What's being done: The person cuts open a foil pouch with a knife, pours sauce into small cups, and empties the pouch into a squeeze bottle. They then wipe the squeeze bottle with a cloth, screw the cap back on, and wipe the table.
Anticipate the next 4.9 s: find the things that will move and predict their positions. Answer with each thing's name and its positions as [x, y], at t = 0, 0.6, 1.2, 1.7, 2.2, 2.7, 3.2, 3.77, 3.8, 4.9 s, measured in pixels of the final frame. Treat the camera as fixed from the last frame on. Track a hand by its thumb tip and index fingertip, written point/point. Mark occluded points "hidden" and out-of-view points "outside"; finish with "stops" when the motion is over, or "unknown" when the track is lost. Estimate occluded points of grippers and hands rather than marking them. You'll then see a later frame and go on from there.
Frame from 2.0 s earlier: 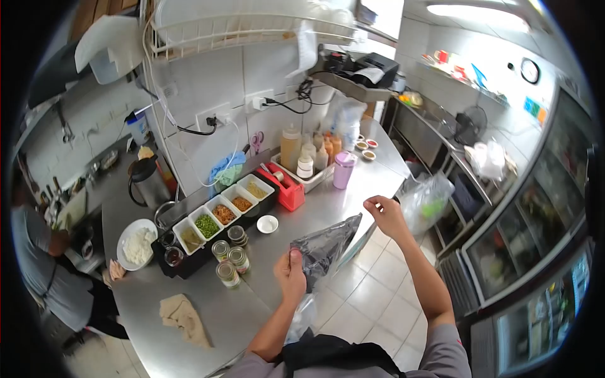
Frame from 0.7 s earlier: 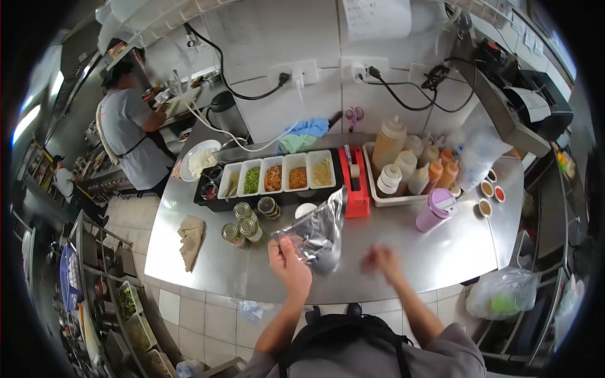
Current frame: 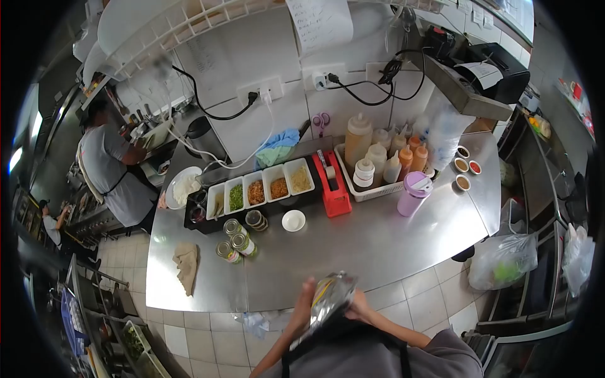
silver foil pouch: [331, 301] [331, 323] [320, 331] [316, 252] [329, 247] [324, 240] [318, 245] [328, 254] [328, 254] [336, 259]
black-handled knife: [303, 129] [303, 129] [303, 129] [303, 129] [300, 127] [297, 126] [391, 201] [307, 281] [307, 282] [305, 264]
left hand: [302, 285]/[322, 284] [311, 285]/[316, 293] [329, 313]/[329, 306] [284, 269]/[283, 260] [304, 250]/[303, 249] [301, 240]/[300, 240] [292, 240]/[286, 233] [295, 247]/[288, 244] [294, 248]/[289, 244] [300, 247]/[294, 246]
right hand: [341, 284]/[335, 286] [336, 271]/[328, 279] [352, 287]/[341, 297] [347, 251]/[346, 258] [302, 132]/[301, 128] [303, 120]/[301, 116] [402, 244]/[396, 239] [322, 311]/[317, 315] [321, 311]/[317, 315] [313, 291]/[311, 293]

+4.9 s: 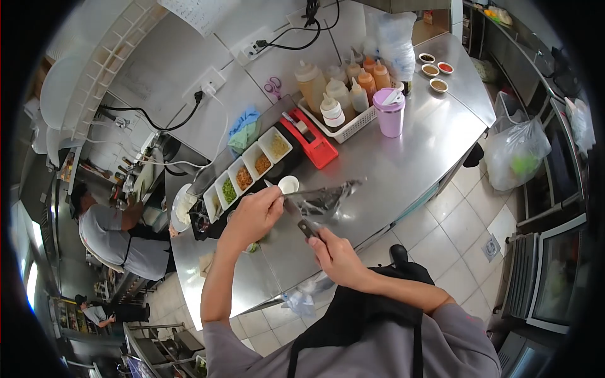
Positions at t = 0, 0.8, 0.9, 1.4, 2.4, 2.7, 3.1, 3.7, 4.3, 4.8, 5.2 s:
silver foil pouch: [323, 199] [340, 174] [343, 169] [330, 168] [324, 213] [300, 189] [296, 174] [283, 186] [286, 183] [279, 194] [337, 171]
black-handled knife: [299, 217] [331, 197] [332, 193] [322, 168] [367, 188] [334, 127] [329, 124] [296, 86] [241, 104] stops
left hand: [282, 201]/[277, 203] [317, 171]/[314, 168] [318, 168]/[314, 165] [306, 170]/[302, 167] [308, 249]/[318, 250] [281, 223]/[284, 221] [292, 201]/[290, 201] [299, 187]/[297, 186] [264, 203]/[270, 199] [257, 212]/[262, 210] [278, 227]/[276, 224]
right hand: [315, 241]/[317, 245] [338, 228]/[334, 230] [342, 219]/[336, 223] [341, 195]/[339, 200] [369, 218]/[377, 214] [323, 150]/[328, 146] [307, 122]/[310, 127] [291, 83]/[298, 81] [235, 109]/[238, 103] [296, 171]/[294, 168] [348, 143]/[352, 137]

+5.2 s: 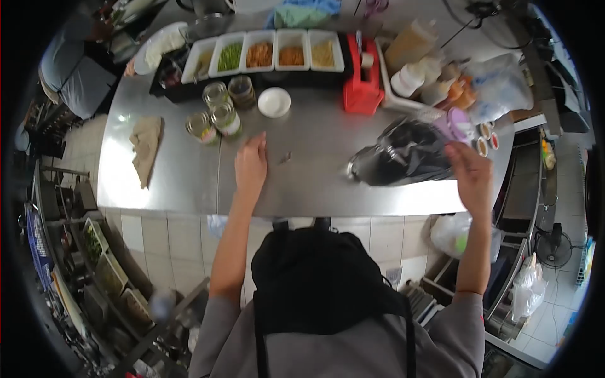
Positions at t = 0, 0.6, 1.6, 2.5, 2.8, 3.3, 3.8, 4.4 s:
silver foil pouch: [405, 154] [412, 158] [328, 144] [226, 175] [221, 179] [293, 185] [300, 188] [250, 191]
large squeeze bottle of tan sauce: [410, 45] [410, 45] [445, 32] [423, 124] [417, 116] [435, 117] stops
left hand: [264, 141]/[263, 135] [373, 154]/[374, 141] [283, 155]/[298, 155] [185, 203]/[200, 184] [183, 205]/[201, 191] [254, 191]/[267, 190] [257, 195]/[261, 191] [205, 212]/[218, 200]
right hand: [447, 149]/[448, 144] [443, 150]/[445, 144] [448, 48]/[482, 13] [400, 141]/[438, 123] [402, 134]/[436, 123] [330, 155]/[339, 150] [340, 152]/[356, 148] [283, 106]/[286, 94]

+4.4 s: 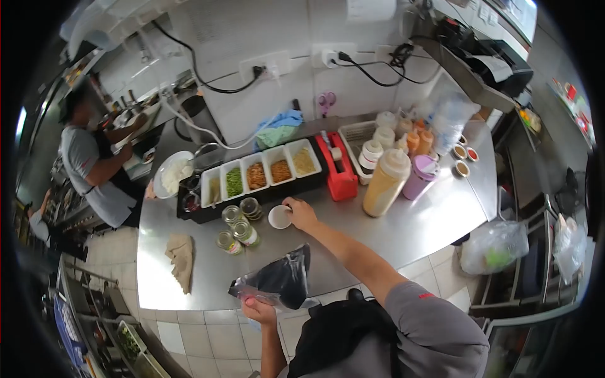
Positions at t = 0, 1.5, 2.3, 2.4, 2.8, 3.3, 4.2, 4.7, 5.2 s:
silver foil pouch: [276, 281] [347, 220] [335, 205] stops
large squeeze bottle of tan sauce: [386, 182] [415, 203] [405, 208] [404, 208] [396, 201] stops
small white sauce cup: [280, 217] [380, 228] stops
left hand: [245, 300]/[253, 292] [315, 233]/[313, 219] [307, 214]/[310, 205] stops
right hand: [285, 213]/[284, 202] [411, 206]/[402, 199] [408, 209]/[401, 201] [405, 210]/[399, 203] [394, 199]/[394, 200] [400, 202]/[393, 199] [396, 200]/[393, 199] stops

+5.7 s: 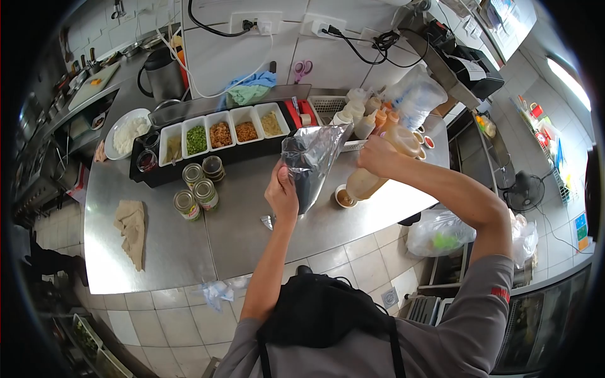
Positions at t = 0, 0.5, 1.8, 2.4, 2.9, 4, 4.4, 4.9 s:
silver foil pouch: [310, 163] [308, 163] [308, 157] [285, 174] [263, 173] [294, 145] [311, 153] [286, 146]
large squeeze bottle of tan sauce: [381, 164] [387, 168] [416, 166] stops
left hand: [283, 167]/[285, 161] [281, 166]/[282, 163] [286, 164]/[287, 170] [271, 198]/[275, 196] [243, 212]/[257, 205] [266, 165]/[269, 163] [281, 141]/[282, 147] [290, 196]/[294, 195]
right hand: [375, 166]/[372, 165] [384, 168]/[381, 168] [413, 175]/[424, 164] [316, 201]/[306, 206] [313, 196]/[309, 204] [326, 187]/[323, 182] [331, 146]/[327, 136] [320, 140]/[320, 144]

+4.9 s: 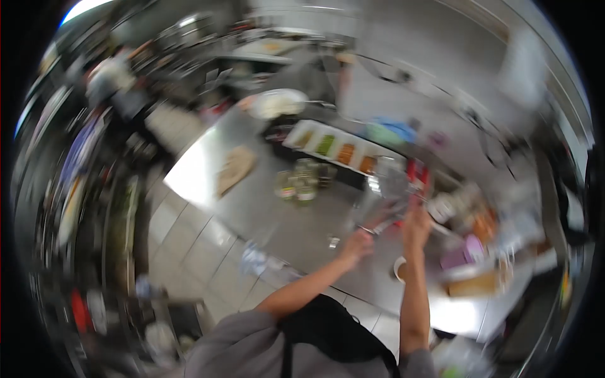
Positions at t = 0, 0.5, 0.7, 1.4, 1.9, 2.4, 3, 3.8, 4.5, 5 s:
silver foil pouch: [386, 194] [374, 202] [373, 200] [373, 211] [388, 213] [387, 214] [387, 212] [384, 209] [385, 209] [389, 205]
left hand: [363, 235]/[367, 237] [342, 226]/[355, 232] [340, 224]/[349, 230] [326, 226]/[343, 238] [345, 229]/[350, 236] [362, 252]/[357, 240] [362, 242]/[363, 245] [344, 226]/[358, 229] [346, 236]/[357, 246] [352, 216]/[355, 219]
right hand: [412, 205]/[411, 210] [410, 182]/[412, 179] [413, 178]/[421, 175] [414, 193]/[420, 187] [424, 205]/[420, 223] [430, 211]/[420, 221] [425, 209]/[417, 216] [420, 198]/[415, 210] [426, 197]/[420, 219] [436, 201]/[427, 197]

